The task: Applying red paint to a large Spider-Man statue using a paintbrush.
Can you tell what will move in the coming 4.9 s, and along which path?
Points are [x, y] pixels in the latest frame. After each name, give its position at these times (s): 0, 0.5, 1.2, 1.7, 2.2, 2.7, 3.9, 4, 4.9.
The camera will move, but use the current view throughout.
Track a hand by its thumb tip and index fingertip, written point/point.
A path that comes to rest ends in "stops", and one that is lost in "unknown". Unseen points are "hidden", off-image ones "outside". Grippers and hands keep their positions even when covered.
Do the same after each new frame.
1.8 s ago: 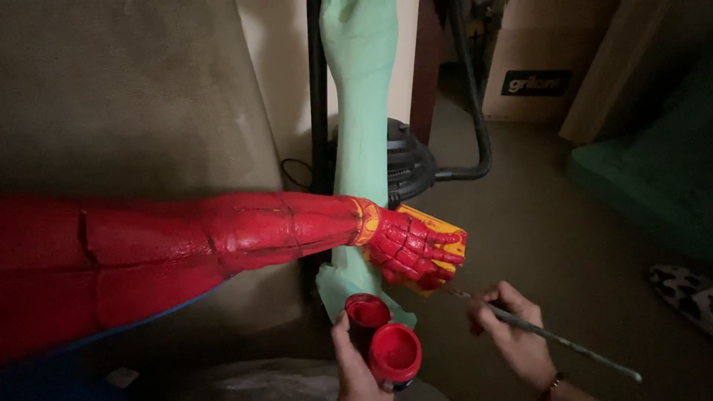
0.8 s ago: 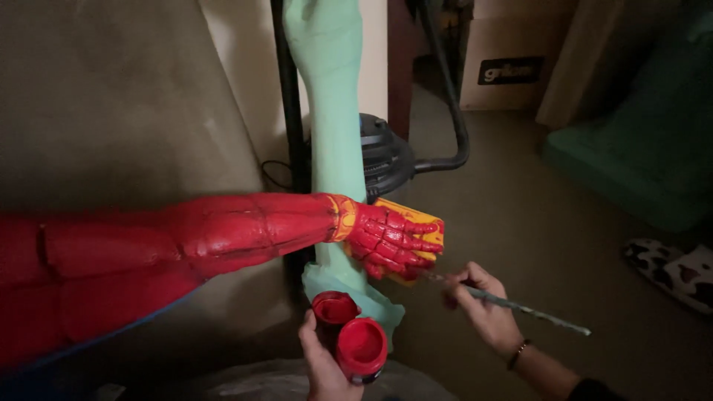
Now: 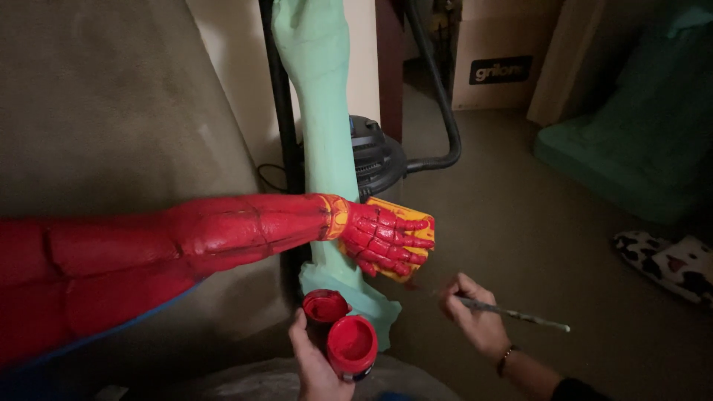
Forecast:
long green-handled paintbrush: [490, 309] [464, 332] [502, 311] [512, 278] [498, 241] [499, 253] [498, 266] [502, 262] [491, 249]
right hand: [449, 291]/[452, 298] [427, 303]/[431, 301] [458, 285]/[463, 284] [466, 264]/[468, 272] [453, 246]/[458, 255] [445, 255]/[449, 260] [467, 253]/[470, 262] [462, 257]/[467, 265] [434, 245]/[440, 249]

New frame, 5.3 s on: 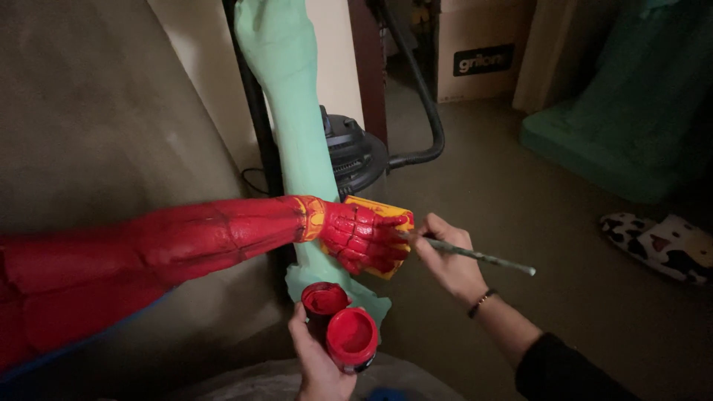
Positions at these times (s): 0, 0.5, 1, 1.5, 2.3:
long green-handled paintbrush: [466, 253] [466, 252] [463, 261] [474, 265] [483, 272]
right hand: [417, 238]/[424, 240] [421, 238]/[426, 243] [411, 244]/[425, 247] [431, 243]/[437, 245] [438, 247]/[443, 248]

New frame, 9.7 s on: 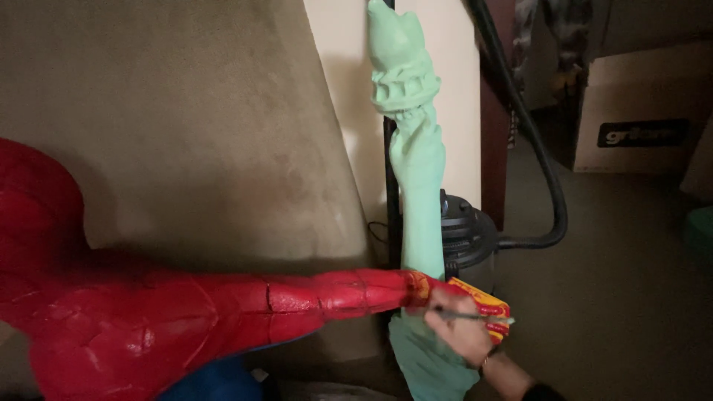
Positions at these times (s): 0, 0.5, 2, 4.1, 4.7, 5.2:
long green-handled paintbrush: [459, 315] [458, 323] [569, 315] [471, 380] [465, 362] [474, 377]
red paint jar with lid: hidden hidden hidden [371, 396] outside outside
right hand: [428, 313]/[434, 314] [422, 320]/[421, 313] [523, 322]/[510, 316] [435, 349]/[437, 349] [435, 347]/[436, 341] [432, 348]/[430, 338]

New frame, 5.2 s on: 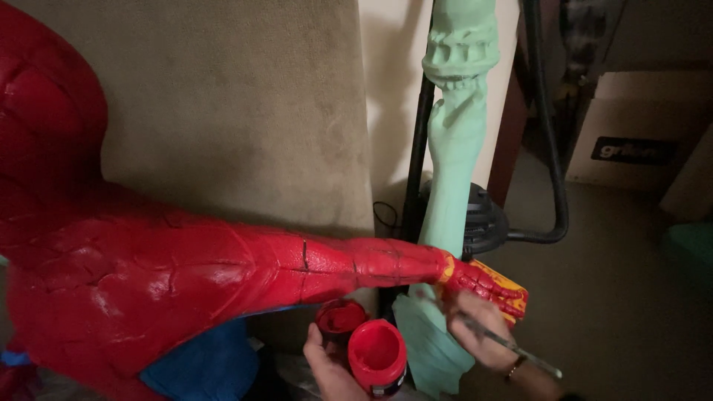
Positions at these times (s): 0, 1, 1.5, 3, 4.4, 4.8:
long green-handled paintbrush: [497, 339] [575, 345] [523, 321] [479, 303] [488, 294] [486, 284]
red paint jar with lid: [377, 355] [400, 378] [427, 391] [350, 367] [341, 367] [342, 365]
left hand: [310, 329]/[340, 306] [327, 340]/[362, 319] [356, 348]/[389, 329] [278, 344]/[314, 318] [270, 347]/[312, 322] [269, 344]/[311, 319]
right hand: [455, 311]/[454, 302] [533, 359]/[515, 347] [454, 382]/[454, 369] [434, 284]/[434, 286] [445, 275]/[443, 273] [436, 280]/[436, 278]

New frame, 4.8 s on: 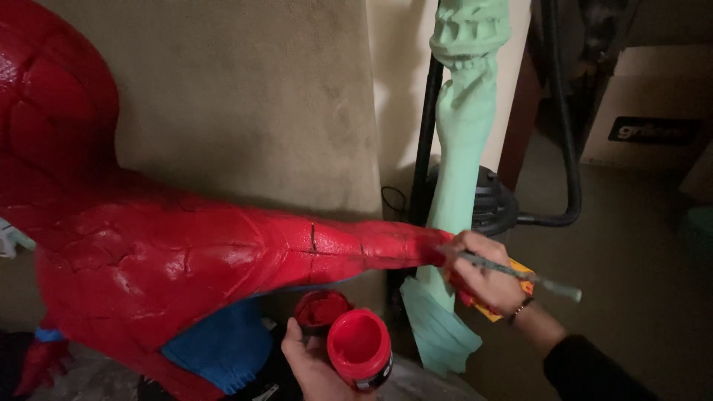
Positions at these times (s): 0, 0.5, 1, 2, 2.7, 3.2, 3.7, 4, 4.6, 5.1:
long green-handled paintbrush: [504, 270] [497, 300] [476, 289] [461, 308] [457, 300] [465, 308] [501, 229] [477, 241] [544, 263] [533, 324]
red paint jar with lid: [359, 348] [358, 348] [354, 345] [353, 347] [346, 346] [347, 345] [378, 351] [385, 351] [385, 342] [366, 345]
left hand: [287, 326]/[328, 303] [286, 326]/[324, 301] [281, 328]/[318, 299] [279, 327]/[315, 300] [271, 326]/[311, 301] [274, 327]/[313, 300] [305, 326]/[340, 302] [313, 323]/[350, 301] [315, 320]/[352, 303] [295, 327]/[331, 304]
right hand: [452, 265]/[452, 264] [445, 274]/[446, 272] [432, 270]/[433, 264] [421, 277]/[421, 276] [417, 299]/[416, 290] [420, 312]/[419, 303] [424, 300]/[419, 296] [409, 321]/[408, 310] [499, 273]/[489, 275] [485, 291]/[483, 293]

